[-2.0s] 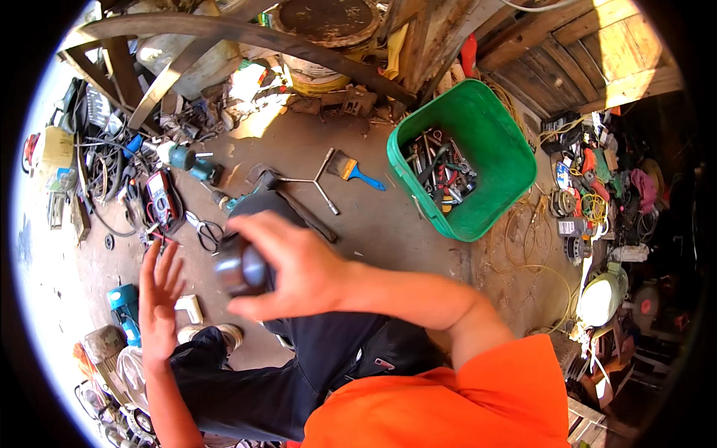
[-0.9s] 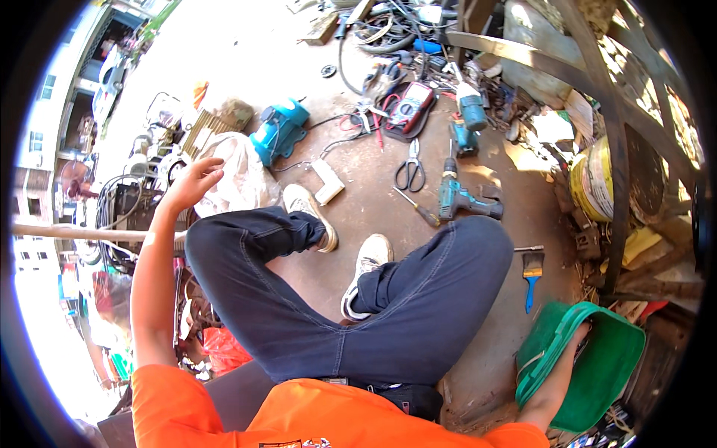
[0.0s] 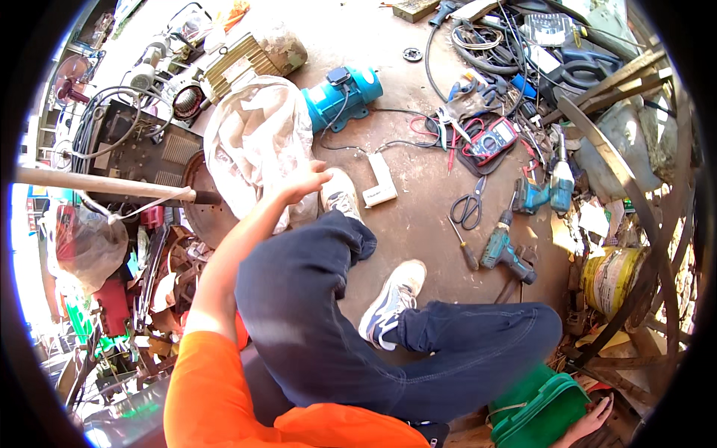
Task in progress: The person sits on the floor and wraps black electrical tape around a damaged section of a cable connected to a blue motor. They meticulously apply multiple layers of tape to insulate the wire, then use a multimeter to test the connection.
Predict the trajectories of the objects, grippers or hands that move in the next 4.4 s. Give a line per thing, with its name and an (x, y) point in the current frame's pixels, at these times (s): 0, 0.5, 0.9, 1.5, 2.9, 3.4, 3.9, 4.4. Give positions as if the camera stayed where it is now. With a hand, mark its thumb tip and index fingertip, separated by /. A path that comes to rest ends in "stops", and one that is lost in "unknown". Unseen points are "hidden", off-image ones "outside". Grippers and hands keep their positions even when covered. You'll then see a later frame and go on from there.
black electrical tape roll: hidden (421, 189) (390, 201) (395, 191) (373, 173) stops
black motor cable: (334, 118) (340, 114) (350, 125) (360, 134) (345, 132) (345, 136) (347, 140) (348, 142)
left hand: (330, 171)/(325, 166) (342, 119)/(348, 130) (353, 130)/(373, 136) (372, 170)/(378, 181) (361, 180)/(363, 170) (361, 183)/(363, 175) (363, 185)/(363, 178) (361, 185)/(361, 182)
right hand: (606, 400)/(610, 395) (408, 194)/(416, 187) (375, 203)/(392, 204) (387, 196)/(391, 191) (371, 182)/(373, 164) (372, 190)/(373, 169) (372, 190)/(373, 169) (374, 187)/(382, 180)

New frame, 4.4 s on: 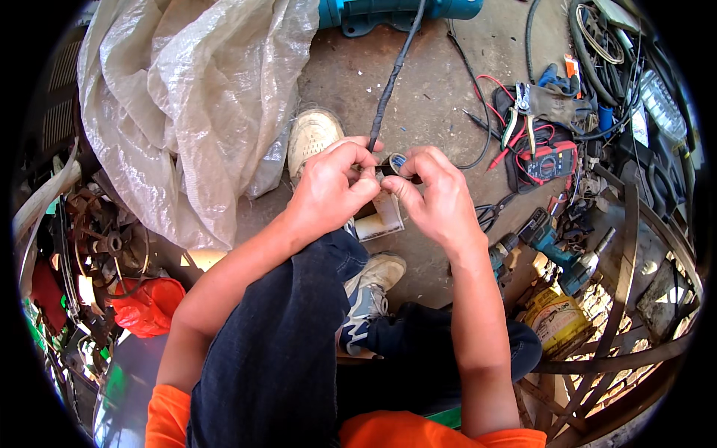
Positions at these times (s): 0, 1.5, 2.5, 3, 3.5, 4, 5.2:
black electrical tape roll: (397, 165) (406, 150) (352, 136) (414, 152) (372, 130) (361, 125) (361, 116)
black motor cable: (383, 101) (391, 96) (395, 90) (399, 97) (395, 91) (400, 84) (403, 76)
left hand: (370, 171)/(370, 163) (369, 145)/(373, 141) (371, 151)/(371, 131) (375, 143)/(382, 145) (373, 144)/(383, 150) (373, 140)/(376, 132) (377, 138)/(380, 139)
right hand: (390, 184)/(407, 175) (384, 148)/(404, 151) (360, 154)/(351, 120) (396, 149)/(410, 152) (390, 135)/(392, 130) (358, 140)/(362, 112) (367, 133)/(369, 94)

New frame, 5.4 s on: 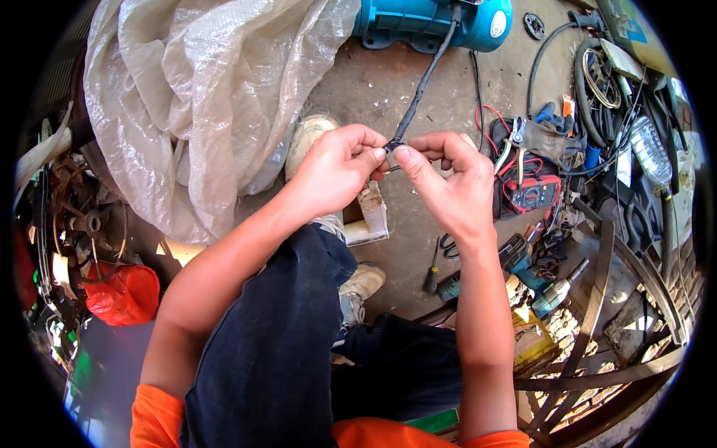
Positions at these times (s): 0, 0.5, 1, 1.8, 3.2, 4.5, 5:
black electrical tape roll: (378, 134) (388, 138) (383, 128) (374, 115) (378, 109) (399, 105) (391, 106)
black motor cable: (411, 110) (412, 105) (414, 96) (407, 98) (408, 93) (425, 68) (416, 86)
left hand: (384, 151)/(386, 153) (389, 149)/(387, 160) (382, 147)/(388, 141) (383, 139)/(389, 145) (383, 130)/(387, 123) (390, 120)/(396, 123) (395, 114)/(400, 124)
right hand: (405, 157)/(416, 147) (400, 145)/(397, 140) (375, 148)/(382, 109) (392, 126)/(386, 108) (430, 102)/(439, 73) (398, 117)/(405, 81) (408, 111)/(404, 105)

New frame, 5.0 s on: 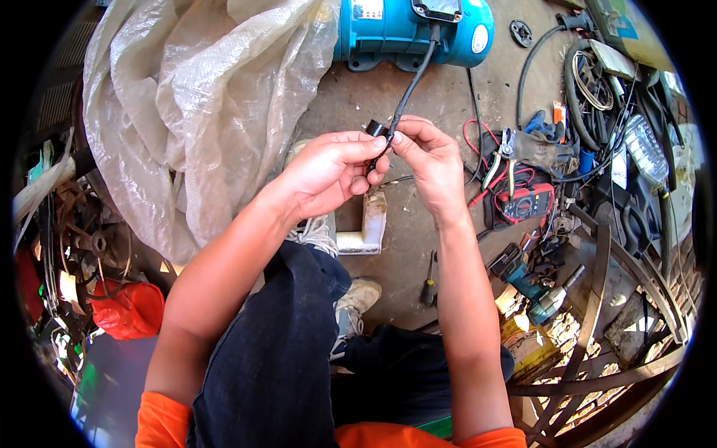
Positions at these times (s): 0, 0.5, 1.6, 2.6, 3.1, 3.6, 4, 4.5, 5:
black electrical tape roll: (378, 130) (379, 122) (384, 116) (385, 105) (387, 99) (389, 94) (408, 116) (389, 93) (406, 114)
black motor cable: (400, 110) (410, 87) (418, 75) (417, 70) (403, 101) (424, 63) (405, 98) stops
left hand: (380, 139)/(386, 148) (382, 140)/(383, 141) (385, 137)/(389, 139) (381, 127)/(385, 133) (390, 122)/(391, 129) (389, 121)/(393, 121) (391, 115)/(394, 117) stops
right hand: (394, 134)/(391, 128) (372, 135)/(383, 102) (389, 128)/(397, 93) (376, 122)/(390, 84) (404, 116)/(402, 113) (389, 106)/(402, 79) (407, 113)/(412, 113) (430, 86)/(440, 64) (408, 105)/(407, 105)

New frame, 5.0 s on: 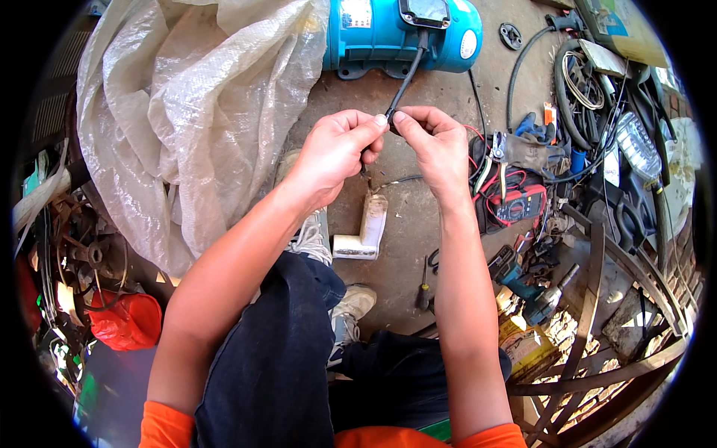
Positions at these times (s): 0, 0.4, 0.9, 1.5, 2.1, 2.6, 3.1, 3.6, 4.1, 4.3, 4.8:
black electrical tape roll: (397, 122) (373, 101) (405, 123) (375, 104) (400, 128) (378, 105) (401, 122) (375, 109) (368, 107) (402, 131) (359, 124)
black motor cable: (395, 102) (396, 100) (397, 102) (399, 102) (402, 102) (399, 102) (402, 96) (396, 98) (410, 74) (400, 103) (387, 102)
right hand: (398, 114)/(398, 113) (404, 99)/(404, 87) (405, 112)/(407, 104) (409, 100)/(418, 85) (407, 115)/(404, 111) (429, 93)/(432, 81) (400, 106)/(404, 113) (395, 113)/(384, 105) (365, 113)/(372, 81) (414, 114)/(410, 110) (380, 122)/(369, 115)

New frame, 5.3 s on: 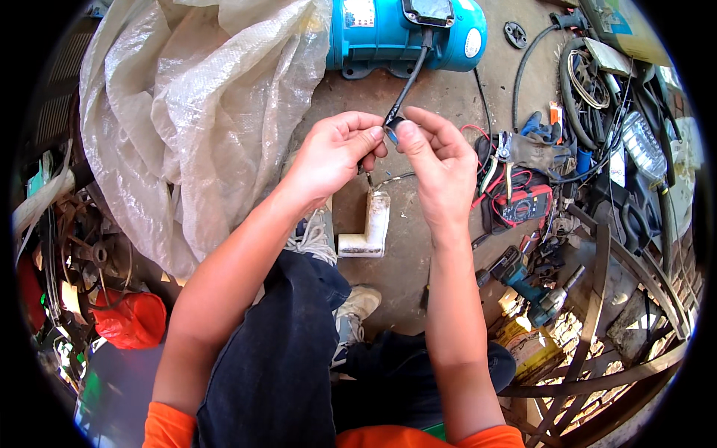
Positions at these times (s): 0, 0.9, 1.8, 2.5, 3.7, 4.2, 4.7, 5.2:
black electrical tape roll: (395, 131) (358, 125) (358, 129) (361, 141) (352, 140) (378, 166) (349, 149) (372, 170)
black motor cable: (397, 105) (402, 83) (387, 109) (385, 112) (382, 115) (385, 120) stops
left hand: (381, 129)/(385, 122) (370, 138)/(358, 111) (366, 143)/(364, 123) (365, 145)/(379, 145) (356, 151)/(367, 150) (360, 159)/(369, 153) (350, 158)/(362, 158) (353, 160)/(361, 159)
right hand: (405, 121)/(404, 114) (357, 137)/(358, 103) (389, 121)/(402, 92) (379, 138)/(367, 133) (376, 136)/(374, 124) (388, 158)/(390, 146) (372, 151)/(370, 135) (373, 172)/(379, 154)

